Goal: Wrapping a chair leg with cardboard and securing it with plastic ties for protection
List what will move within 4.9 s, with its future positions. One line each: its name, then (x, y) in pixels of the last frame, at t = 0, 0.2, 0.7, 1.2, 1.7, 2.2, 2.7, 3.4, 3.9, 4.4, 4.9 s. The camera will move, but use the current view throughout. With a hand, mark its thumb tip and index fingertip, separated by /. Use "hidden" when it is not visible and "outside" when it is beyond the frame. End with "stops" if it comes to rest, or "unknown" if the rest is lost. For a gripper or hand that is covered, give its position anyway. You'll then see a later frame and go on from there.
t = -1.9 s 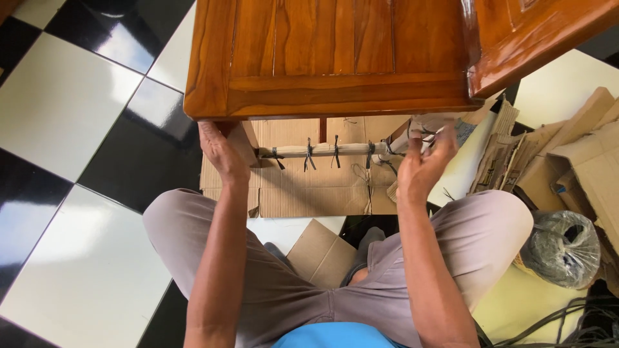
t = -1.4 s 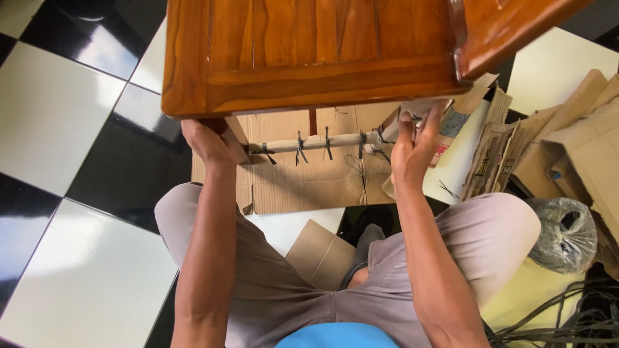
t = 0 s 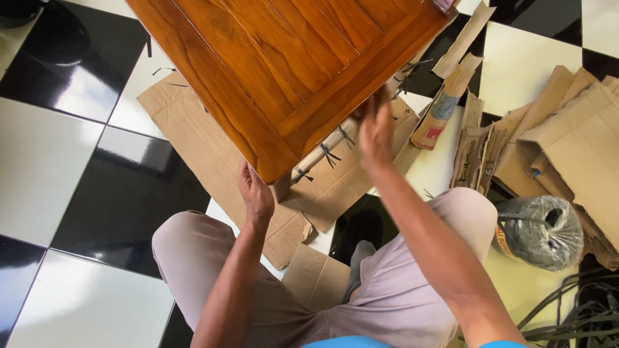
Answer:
varnished wooden chair: (290, 68) (294, 71) (283, 54) (270, 45) (250, 45) stops
corrugated cardboard strip: (408, 157) (408, 157) (408, 157) (408, 157) (408, 157) (408, 157) (453, 74) (368, 199) (310, 198) (298, 157) (300, 145)
left hand: (248, 160)/(266, 147) (261, 168)/(278, 159) (285, 145)/(300, 160) (315, 140)/(324, 140) (335, 166)/(329, 139) (328, 192)/(312, 180) (334, 190)/(325, 184) (339, 194)/(335, 175) (315, 187)/(316, 181) (309, 174)/(312, 168) (318, 175)/(317, 150)
right hand: (364, 94)/(371, 74) (359, 118)/(352, 91) (343, 80)/(350, 68) (370, 74)/(358, 61) (386, 138)/(384, 142) (381, 132)/(388, 128) (380, 163)/(380, 163) (339, 224)/(334, 209) (339, 201)/(343, 195) (316, 167)/(340, 150) (309, 163)/(338, 152)

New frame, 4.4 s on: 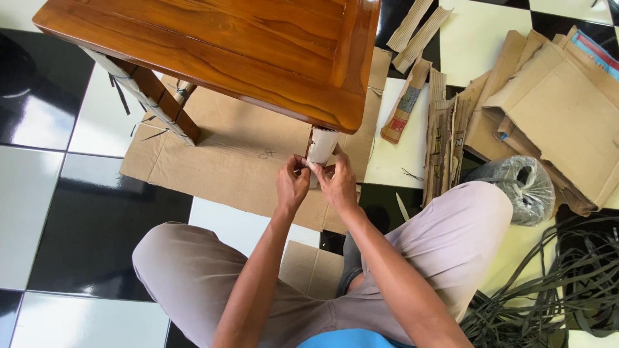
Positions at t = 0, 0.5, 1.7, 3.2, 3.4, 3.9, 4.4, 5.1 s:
corrugated cardboard strip: (320, 150) (322, 152) (360, 150) (308, 146) stops
left hand: (305, 172)/(307, 166) (314, 171)/(310, 147) (332, 167)/(322, 152) (313, 175)/(306, 167) (339, 190)/(334, 185) (407, 226)/(409, 220) (429, 267)/(429, 262) (428, 275)/(427, 271)
right hand: (312, 164)/(333, 144) (304, 160)/(331, 146) (347, 173)/(360, 152) (375, 204)/(382, 192) (397, 217)/(399, 213) (418, 232)/(420, 229) (471, 278)/(471, 279) (476, 312)/(474, 329)

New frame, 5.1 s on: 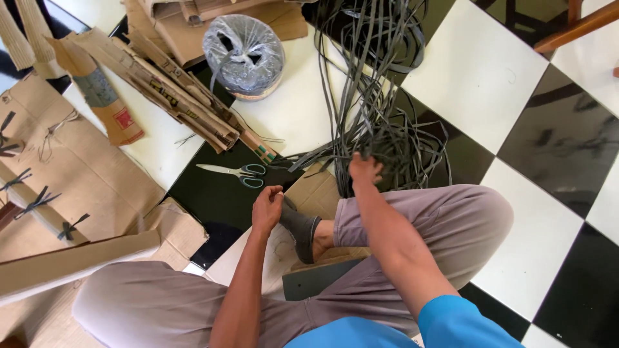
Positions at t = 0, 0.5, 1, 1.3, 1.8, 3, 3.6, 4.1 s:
bunch of short black plastic ties: (401, 155) (402, 147) (391, 141) (398, 122) (276, 112) (247, 151) (244, 152) (246, 155)
black plastic tie: hidden hidden hidden hidden hidden hidden (215, 191) (186, 203)
left hand: (280, 194)/(281, 189) (282, 192)/(282, 187) (285, 192)/(286, 186) (280, 191)/(282, 185) (247, 192)/(249, 186) (236, 209)/(234, 205) (227, 245)/(230, 237) (195, 238)/(187, 224)
right hand: (356, 150)/(371, 157) (405, 144)/(428, 159) (380, 165)/(387, 169) (399, 138)/(415, 141) (275, 144)/(281, 133) (225, 203)/(220, 202) (200, 161)/(197, 162) (175, 203)/(174, 196)

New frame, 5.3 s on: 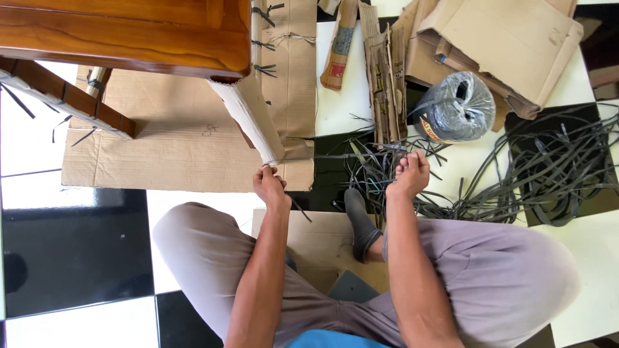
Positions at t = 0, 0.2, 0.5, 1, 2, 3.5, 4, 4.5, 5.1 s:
corrugated cardboard strip: (251, 118) (251, 118) (251, 118) (251, 118) (237, 110) (218, 123) (211, 122) (201, 118) (201, 118)
black plastic tie: (399, 150) (410, 158) (366, 151) (286, 166) (262, 105) (173, 117) (198, 136) (216, 121) (223, 131)
grey-black plastic tie: (285, 189) (240, 162) (252, 154) (271, 180) (247, 191) stops
left hand: (265, 165)/(266, 167) (244, 167)/(248, 171) (266, 156)/(268, 162) (289, 173)/(292, 176) (244, 115)/(211, 97) (185, 96)/(191, 101) (201, 122)/(206, 126) (221, 124)/(223, 127) (230, 128)/(227, 134)
right hand: (415, 152)/(422, 150) (422, 154)/(428, 150) (354, 149)/(364, 145) (281, 152)/(279, 158) (250, 114)/(248, 100) (210, 120)/(219, 88) (207, 118)/(227, 96) (235, 123)/(230, 125) (249, 154)/(255, 159)

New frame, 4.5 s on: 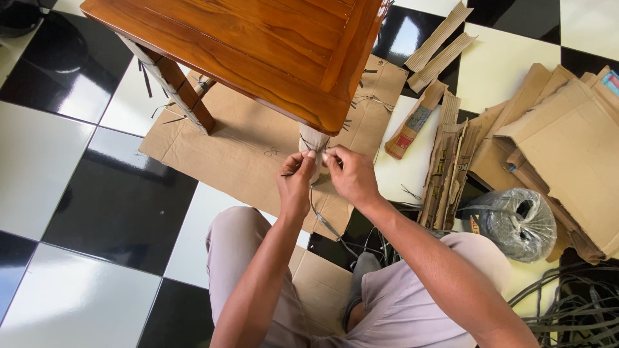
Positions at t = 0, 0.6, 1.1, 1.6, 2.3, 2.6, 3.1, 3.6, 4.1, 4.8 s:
left hand: (312, 153)/(312, 155) (321, 160)/(316, 163) (324, 164)/(322, 162) (318, 165)/(315, 154) (313, 169)/(313, 168) (311, 162)/(309, 163) (306, 150)/(311, 150) (307, 151)/(310, 146) (317, 161)/(313, 156) (294, 160)/(289, 165)
right hand: (327, 159)/(323, 158) (328, 187)/(329, 192) (315, 156)/(316, 152) (319, 151)/(316, 155) (319, 154)/(316, 153) (319, 158)/(315, 157) (316, 155)/(317, 159) (319, 153)/(317, 152) (323, 157)/(319, 157) (339, 148)/(338, 147)

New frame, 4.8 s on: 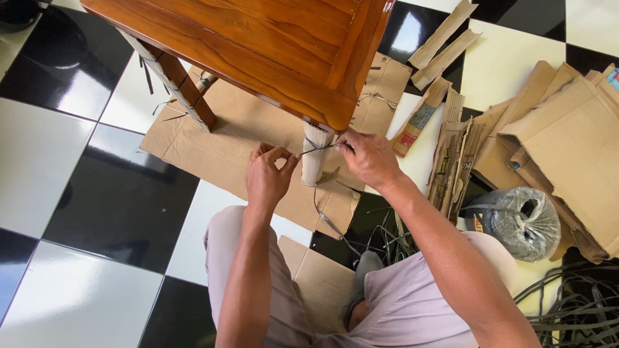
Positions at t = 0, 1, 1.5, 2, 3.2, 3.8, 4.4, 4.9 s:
left hand: (296, 158)/(290, 163) (289, 150)/(287, 153) (315, 174)/(316, 172) (313, 163)/(322, 146) (318, 155)/(322, 149) (317, 155)/(319, 153) (309, 147)/(307, 148) (306, 136)/(305, 137)
right hand: (341, 147)/(340, 145) (338, 152)/(339, 151) (321, 160)/(315, 155) (323, 156)/(322, 155) (326, 154)/(322, 146) (324, 164)/(319, 157) (330, 161)/(328, 152) (336, 160)/(336, 157)

